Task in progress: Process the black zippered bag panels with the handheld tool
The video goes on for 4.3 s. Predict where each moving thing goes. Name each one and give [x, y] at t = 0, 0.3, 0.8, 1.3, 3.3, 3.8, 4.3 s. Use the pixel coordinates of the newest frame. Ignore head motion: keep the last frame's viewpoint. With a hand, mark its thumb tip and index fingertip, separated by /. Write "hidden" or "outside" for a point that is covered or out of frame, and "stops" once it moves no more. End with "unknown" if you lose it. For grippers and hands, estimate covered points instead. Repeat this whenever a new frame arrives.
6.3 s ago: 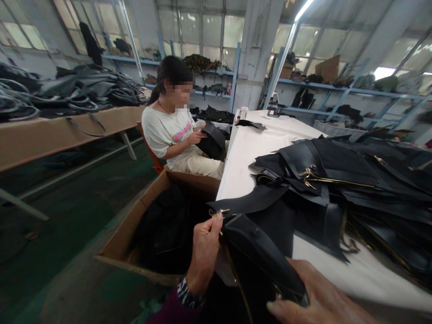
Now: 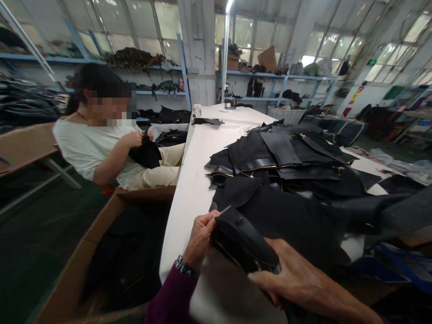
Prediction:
black handheld electric trimmer: [248, 240] [290, 242] [278, 245] outside hidden [279, 202] [280, 198]
black zippered bag panel: [280, 225] [276, 232] [275, 227] [265, 233] [271, 237] [262, 229] [266, 229]
left hand: [222, 214]/[225, 225] [222, 212]/[225, 220] [227, 223]/[231, 228] unknown
right hand: [253, 276]/[254, 269] [291, 277]/[291, 277] [290, 289]/[288, 279] outside unknown

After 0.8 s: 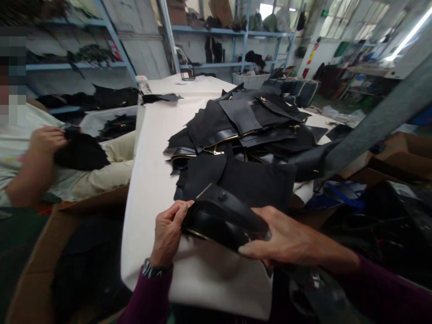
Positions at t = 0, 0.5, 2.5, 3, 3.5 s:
black handheld electric trimmer: [233, 214] [339, 249] hidden [238, 172] [238, 167]
black zippered bag panel: [238, 196] [229, 204] [237, 206] [227, 201] [231, 200]
right hand: [242, 252]/[244, 241] [343, 287]/[355, 294] unknown

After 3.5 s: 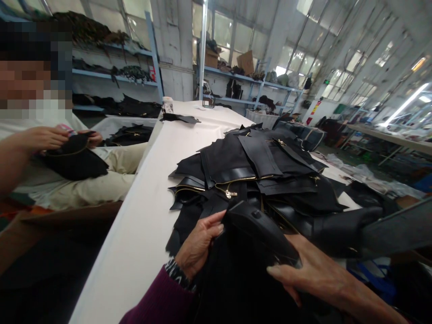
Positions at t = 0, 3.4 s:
black handheld electric trimmer: [263, 232] outside
black zippered bag panel: [244, 274] outside
left hand: [230, 229]/[233, 211] [250, 288]/[252, 282]

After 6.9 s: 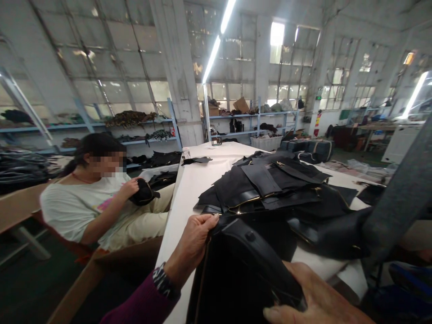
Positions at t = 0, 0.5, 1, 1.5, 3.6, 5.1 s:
black handheld electric trimmer: [263, 261] [261, 244] [284, 241] [306, 239] hidden [356, 313]
black zippered bag panel: [238, 274] [243, 279] [242, 277] [243, 267] hidden hidden
black zippered bag panel: hidden hidden hidden hidden [239, 241] [230, 251]
left hand: [225, 216]/[219, 229] [228, 222]/[225, 231] [227, 224]/[223, 235] [210, 230]/[212, 229] unknown
right hand: [270, 311]/[271, 298] [262, 285]/[267, 288] unknown

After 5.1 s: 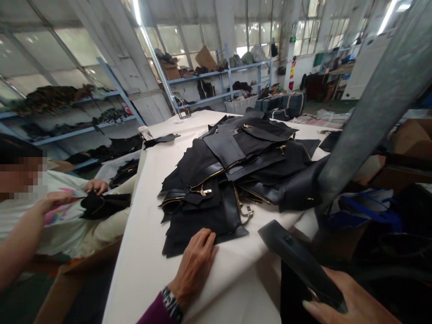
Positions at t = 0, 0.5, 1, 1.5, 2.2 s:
black handheld electric trimmer: [302, 265] [290, 270] [304, 289] [296, 276] hidden
black zippered bag panel: [206, 225] [212, 231] [218, 244] stops
left hand: [215, 246]/[217, 234] [205, 253]/[219, 240] [208, 281]/[224, 261] [213, 281]/[224, 260] [217, 285]/[223, 262]
right hand: [304, 297]/[301, 295] [298, 311]/[297, 307] outside/[314, 320] outside unknown

